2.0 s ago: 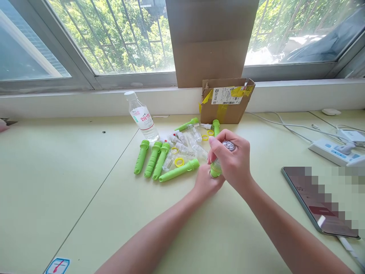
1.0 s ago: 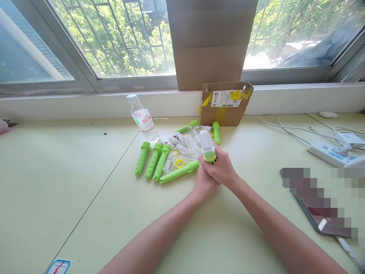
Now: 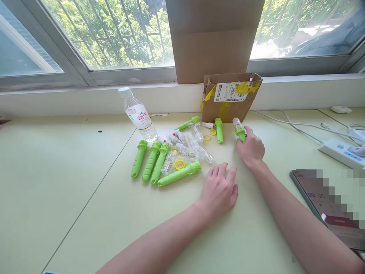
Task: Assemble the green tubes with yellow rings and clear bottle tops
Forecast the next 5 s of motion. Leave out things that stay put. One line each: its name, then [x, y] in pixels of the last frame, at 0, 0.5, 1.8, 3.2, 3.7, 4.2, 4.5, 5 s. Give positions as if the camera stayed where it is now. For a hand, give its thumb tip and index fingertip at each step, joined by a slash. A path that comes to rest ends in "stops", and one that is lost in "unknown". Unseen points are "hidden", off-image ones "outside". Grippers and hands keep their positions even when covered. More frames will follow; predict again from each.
green tube with clear bottle top: [241, 133] [242, 133] [246, 131] [252, 138] stops
green plastic tube: [220, 130] [220, 130] [220, 130] [220, 130] [219, 127] [227, 127] [225, 128] [223, 131]
yellow plastic ring: [207, 138] [207, 138] [207, 138] [215, 137] [214, 136] [224, 135] [224, 136] [231, 133]
left hand: [235, 186]/[235, 170] [236, 186]/[236, 171] [235, 186]/[235, 171] [236, 185]/[233, 179] stops
right hand: [241, 139]/[245, 127] [244, 139]/[246, 136] [242, 139]/[243, 139] [213, 148]/[214, 145] [215, 148]/[213, 140] [220, 145]/[219, 137] [220, 146]/[219, 141] [224, 145]/[220, 143]

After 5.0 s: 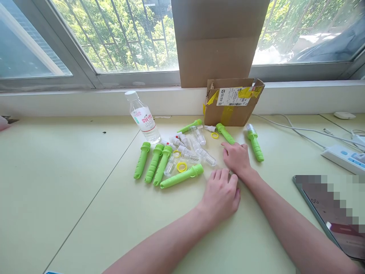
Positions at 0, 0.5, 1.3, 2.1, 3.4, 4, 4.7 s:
green plastic tube: [226, 135] [227, 135] [233, 137] [206, 163] [226, 174] [225, 173] [223, 171]
yellow plastic ring: [234, 137] [242, 135] [250, 134] [215, 157] [237, 151] [224, 147] [225, 148]
left hand: [238, 190]/[235, 185] [238, 190]/[235, 186] [236, 180]/[233, 172] [206, 159]/[206, 157] [227, 179]/[227, 174] [226, 176]/[225, 173] [226, 175]/[224, 173]
right hand: [226, 149]/[222, 147] [232, 144]/[229, 136] [242, 140]/[235, 135] [218, 174]/[210, 169] [236, 147]/[235, 140] [222, 148]/[223, 142] [226, 144]/[223, 143]

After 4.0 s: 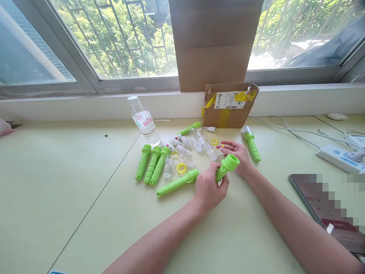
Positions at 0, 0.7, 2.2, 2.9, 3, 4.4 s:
green plastic tube: [222, 171] [221, 170] [220, 169] [219, 168] [219, 168] [216, 166]
left hand: [224, 175]/[223, 173] [224, 174]/[222, 172] [226, 171]/[220, 178] [225, 170]/[219, 178] [225, 170]/[219, 178] [222, 167]/[218, 175]
right hand: [220, 149]/[221, 143] [223, 145]/[221, 144] [224, 141]/[220, 135] [226, 139]/[222, 136] [226, 139]/[222, 136] [220, 142]/[215, 140]

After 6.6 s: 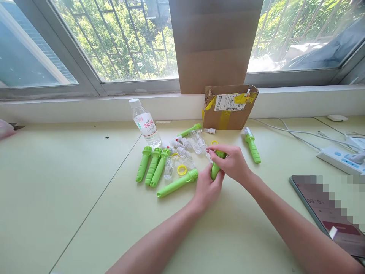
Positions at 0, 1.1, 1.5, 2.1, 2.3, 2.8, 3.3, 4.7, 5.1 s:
left hand: [223, 170]/[220, 177] [224, 170]/[223, 174] [224, 170]/[222, 173] [226, 168]/[220, 167] [226, 167]/[220, 163] [227, 168]/[221, 161] [229, 169]/[223, 164] [222, 164]/[221, 172] [225, 165]/[223, 168]
right hand: [211, 153]/[206, 151] [211, 152]/[224, 152] [211, 150]/[226, 153] [219, 144]/[225, 153] [222, 145]/[226, 152] [228, 152]/[223, 144] [232, 151]/[224, 146] [227, 152]/[216, 146] [225, 153]/[217, 146]

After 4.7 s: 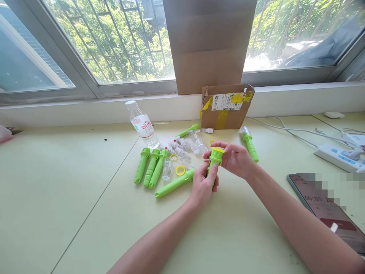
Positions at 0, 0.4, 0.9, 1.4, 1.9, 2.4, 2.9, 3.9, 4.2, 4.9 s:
left hand: [219, 164]/[219, 172] [222, 164]/[221, 168] [221, 165]/[213, 171] [218, 163]/[220, 169] [216, 161]/[220, 168] [220, 164]/[217, 168] [218, 162]/[220, 171] [219, 165]/[209, 171] [217, 162]/[217, 166] [214, 162]/[218, 172]

